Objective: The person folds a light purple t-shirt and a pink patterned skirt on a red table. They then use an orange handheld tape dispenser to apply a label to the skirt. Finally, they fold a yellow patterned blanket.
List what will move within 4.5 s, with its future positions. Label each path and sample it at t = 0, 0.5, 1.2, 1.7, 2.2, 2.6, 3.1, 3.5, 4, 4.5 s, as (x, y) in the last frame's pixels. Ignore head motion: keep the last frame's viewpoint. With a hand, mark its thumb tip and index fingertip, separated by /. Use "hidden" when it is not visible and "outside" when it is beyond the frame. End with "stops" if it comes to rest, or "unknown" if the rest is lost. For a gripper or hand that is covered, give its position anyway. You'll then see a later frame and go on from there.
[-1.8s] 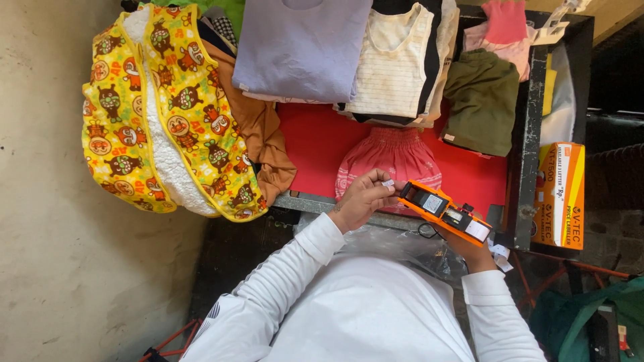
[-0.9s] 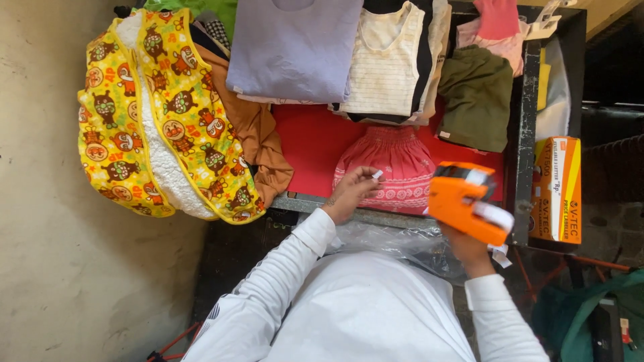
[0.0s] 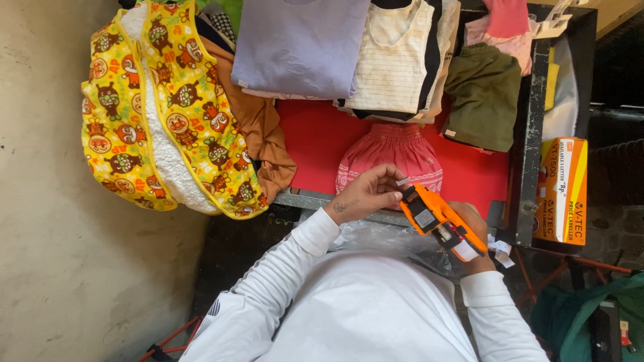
orange price label gun: (441, 220) (423, 210) (401, 206) (420, 206) (411, 207) (412, 187) (398, 184) (397, 187) (431, 188) (431, 189)
small white price sticker: (402, 182) (390, 173) (382, 151) (363, 149) (379, 154) (377, 153) (374, 151) (371, 149) (393, 155) (388, 160)
left hand: (401, 199)/(404, 178) (391, 189)/(391, 168) (335, 148)/(383, 148) (319, 149)/(361, 149) (330, 152)/(377, 152) (353, 165)/(375, 157) (394, 187)/(375, 152) (396, 200)/(373, 150) (404, 195)/(391, 152) (402, 191)/(389, 157)
right hand: (438, 232)/(444, 206) (430, 229)/(436, 205) (404, 227)/(405, 216) (423, 228)/(424, 215) (412, 225)/(413, 212) (397, 215)/(399, 207) (383, 216)/(392, 196) (382, 224)/(394, 197) (437, 238)/(411, 219) (429, 235)/(407, 212)

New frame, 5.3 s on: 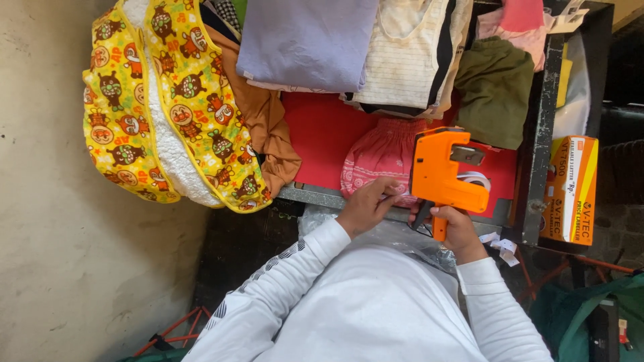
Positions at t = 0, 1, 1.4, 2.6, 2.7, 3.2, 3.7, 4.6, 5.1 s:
orange price label gun: (445, 176) (416, 175) (407, 176) (403, 191) (403, 192) (404, 193) (405, 194) (421, 196) (414, 186)
small white price sticker: hidden (390, 152) (385, 149) (383, 161) (383, 161) (384, 166) (384, 165) (372, 162) hidden
left hand: (399, 200)/(400, 184) (399, 170)/(388, 150) (401, 181)/(385, 147) (397, 185)/(382, 159) (397, 185)/(382, 160) (398, 190)/(384, 164) (399, 190)/(384, 165) (415, 210)/(387, 193) (412, 204)/(379, 171)
right hand: (428, 210)/(423, 190) (396, 213)/(399, 210) (389, 219)/(400, 191) (421, 211)/(413, 206) (420, 211)/(413, 205) (422, 224)/(415, 218) (421, 219)/(416, 218) (421, 215)/(420, 204) (394, 226)/(401, 212)

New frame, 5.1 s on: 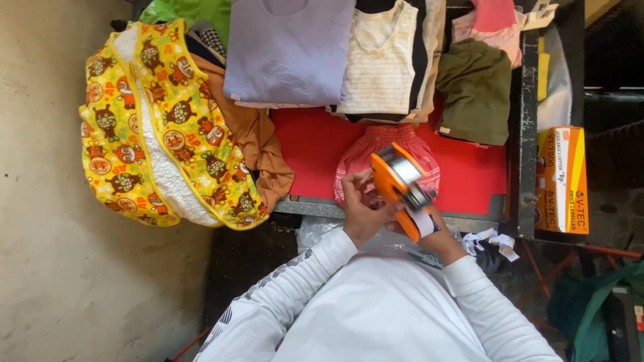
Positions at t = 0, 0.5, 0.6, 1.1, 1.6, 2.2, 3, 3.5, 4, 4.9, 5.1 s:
orange price label gun: (404, 189) (484, 178) (485, 179) (482, 179) (480, 180) (470, 184) stops
pink patterned skirt: (386, 156) (386, 156) (386, 156) (386, 156) (386, 156) (386, 156) (373, 175) (494, 71) (474, 81) (393, 103) (393, 103)
left hand: (400, 206)/(366, 178) (363, 201)/(365, 196) (355, 199)/(353, 205) (345, 210)/(350, 207) (340, 210)/(336, 204) (345, 202)/(335, 196) (363, 188)/(349, 174) (455, 118)/(433, 74) (316, 197)/(317, 190) (168, 163)/(147, 154) (170, 163)/(140, 161)
right hand: (388, 230)/(393, 215) (460, 204)/(481, 192) (469, 210)/(491, 201) (468, 214)/(504, 195) (467, 212)/(505, 199) (450, 209)/(478, 186) (380, 198)/(398, 177) (491, 109)/(513, 86) (458, 106)/(476, 83) (242, 214)/(228, 198) (196, 189)/(193, 152)

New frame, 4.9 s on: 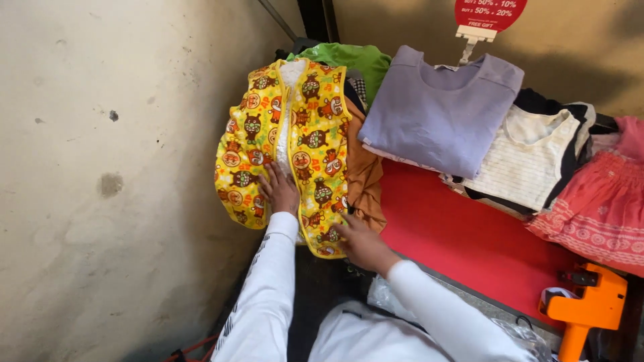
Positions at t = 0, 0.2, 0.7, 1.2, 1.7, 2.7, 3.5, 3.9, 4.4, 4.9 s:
yellow patterned blanket vest: (287, 153) (288, 156) (290, 158) (374, 148) (481, 184) (466, 253) (463, 237) (462, 245) (464, 240) (471, 241)
left hand: (288, 176)/(274, 163) (289, 177)/(267, 166) (270, 171)/(271, 172) (390, 189)/(385, 168) (481, 213)/(480, 200) (471, 314)/(453, 284) (466, 266)/(467, 257) (440, 300)/(428, 269) (432, 277)/(438, 264) (490, 297)/(498, 289)
right hand: (338, 245)/(331, 225) (311, 208)/(321, 176) (329, 182)/(331, 176) (425, 183)/(431, 154) (500, 255)/(515, 233) (492, 323)/(499, 292) (473, 285)/(479, 265) (490, 321)/(498, 306) (513, 306)/(509, 302) (488, 311)/(487, 301)

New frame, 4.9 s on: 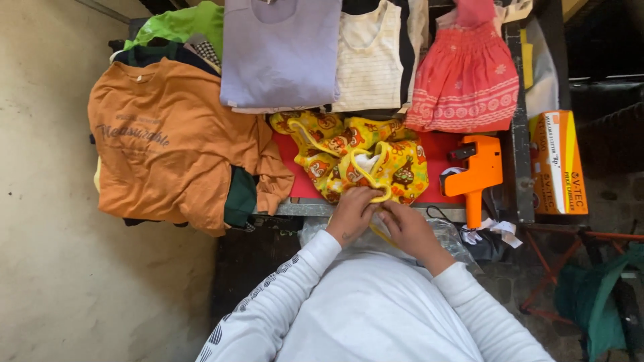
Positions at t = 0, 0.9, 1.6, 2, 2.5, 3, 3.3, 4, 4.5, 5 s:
orange price label gun: (475, 173) (479, 170) (564, 143) (558, 146) (547, 148) stops
left hand: (377, 203)/(382, 193) (373, 216)/(373, 201) (374, 216)/(373, 201) (367, 208)/(368, 203) (354, 191)/(352, 188) (362, 208)/(359, 204) (364, 207)/(351, 209) (371, 198)/(366, 190) stops
right hand: (381, 215)/(381, 207) (466, 200)/(489, 182) (545, 183)/(570, 163) (546, 188)/(576, 170) (369, 235)/(372, 213) (408, 188)/(405, 187) (393, 192)/(393, 189) (378, 202)/(379, 195) (372, 209)/(373, 203) (379, 208)/(377, 205)

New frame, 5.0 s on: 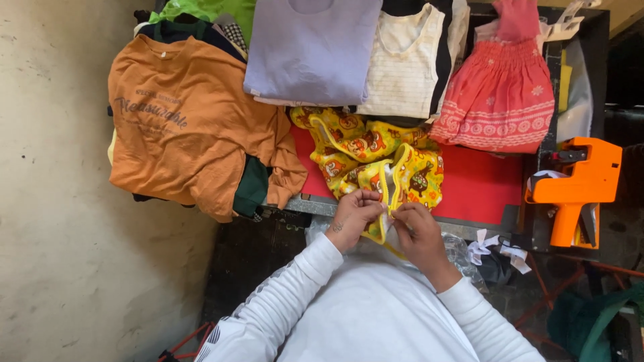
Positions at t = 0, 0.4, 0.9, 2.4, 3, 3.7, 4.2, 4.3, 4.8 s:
yellow patterned blanket vest: (375, 163) (377, 163) (375, 163) (378, 177) (380, 200) (392, 200) (369, 201) (369, 200) (359, 199)
left hand: (385, 207)/(380, 199) (386, 206)/(380, 200) (387, 215)/(384, 208) (389, 221)/(378, 219) (351, 194)/(348, 211) (354, 145)/(359, 127) (343, 192)/(352, 177) (334, 219)/(343, 186) (369, 177)/(377, 158)
right hand: (395, 219)/(393, 216) (393, 220)/(390, 217) (396, 217)/(394, 212) (386, 205)/(393, 210) (431, 163)/(451, 156) (457, 184)/(482, 171) (407, 242)/(412, 216) (421, 234)/(422, 210) (385, 219)/(433, 181)

